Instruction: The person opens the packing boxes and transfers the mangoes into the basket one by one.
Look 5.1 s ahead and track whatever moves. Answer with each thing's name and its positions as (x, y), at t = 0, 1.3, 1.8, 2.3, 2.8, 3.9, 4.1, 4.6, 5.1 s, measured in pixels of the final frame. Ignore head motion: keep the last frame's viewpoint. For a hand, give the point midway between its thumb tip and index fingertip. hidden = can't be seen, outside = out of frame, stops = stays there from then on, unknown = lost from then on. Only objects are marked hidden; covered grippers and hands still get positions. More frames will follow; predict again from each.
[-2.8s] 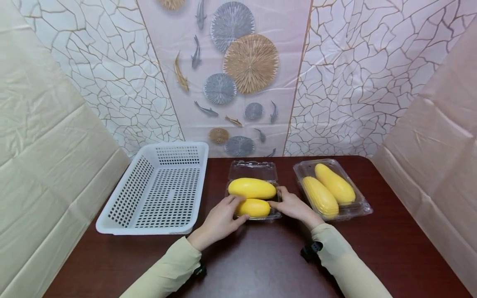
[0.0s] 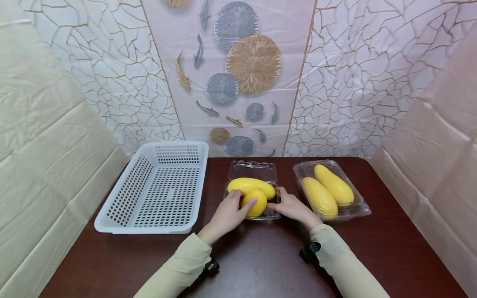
small yellow mango: (254, 203) (258, 202) (258, 202) (259, 198) (261, 195) (253, 176) (247, 168) (222, 142) (196, 135)
left hand: (256, 198) (264, 203) (262, 202) (263, 199) (267, 196) (259, 177) (252, 169) (228, 144) (202, 137)

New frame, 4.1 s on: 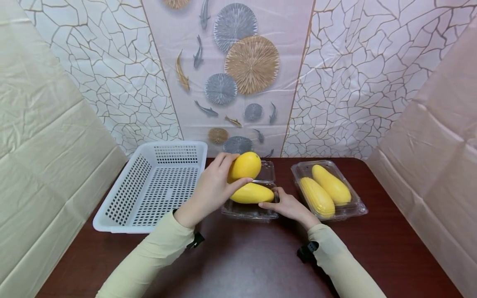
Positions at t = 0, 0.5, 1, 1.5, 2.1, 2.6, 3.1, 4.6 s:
small yellow mango: (245, 167) (221, 141) (195, 135) (187, 142) (190, 150) (192, 159) (188, 167) (182, 166)
left hand: (250, 168) (227, 144) (201, 137) (193, 144) (195, 152) (196, 159) (194, 163) (215, 152)

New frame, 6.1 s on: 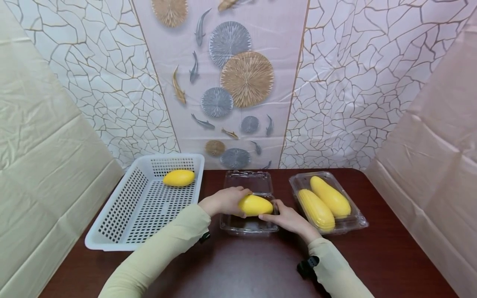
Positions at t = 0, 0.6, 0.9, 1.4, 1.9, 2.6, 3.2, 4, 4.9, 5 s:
large yellow mango: (250, 205) (251, 206) (251, 205) (252, 198) (249, 178) (202, 158) (165, 159) (162, 179) (161, 189) (161, 189)
left hand: (254, 205) (254, 205) (254, 205) (255, 196) (251, 178) (206, 159) (169, 160) (164, 179) (165, 188) (165, 188)

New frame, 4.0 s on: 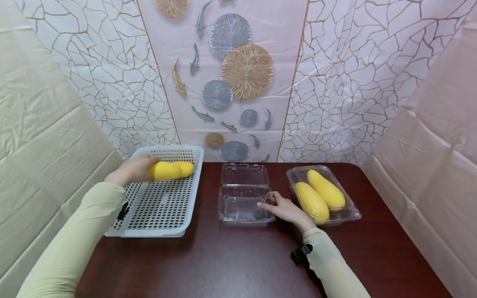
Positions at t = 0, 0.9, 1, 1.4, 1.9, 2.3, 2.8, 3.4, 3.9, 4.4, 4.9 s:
large yellow mango: (162, 171) (161, 180) (162, 180) (161, 182) (160, 185) (159, 185) (151, 189) (148, 190) (147, 188) (147, 185) (149, 182)
left hand: (165, 171) (165, 180) (165, 180) (165, 181) (163, 183) (162, 184) (156, 189) (154, 191) (154, 187) (155, 186) (156, 180)

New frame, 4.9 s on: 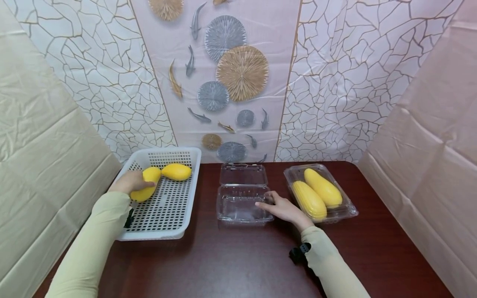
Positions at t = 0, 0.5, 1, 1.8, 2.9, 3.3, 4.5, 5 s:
left hand: (154, 182) (152, 177) (152, 173) (153, 173) (174, 158) (190, 155) (237, 191) (232, 204)

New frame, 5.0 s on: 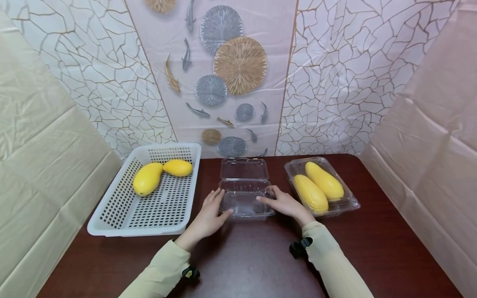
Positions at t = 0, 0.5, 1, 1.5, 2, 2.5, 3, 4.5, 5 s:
open clear plastic clamshell box: (245, 190) (242, 192) (228, 191) (225, 189) stops
left hand: (233, 199) (229, 201) (219, 203) (225, 198) (228, 195) (236, 194) (252, 189) (309, 199) (309, 201)
right hand: (267, 191) (263, 190) (252, 190) (253, 184) (257, 180) (264, 174) (288, 164) (342, 177) (342, 181)

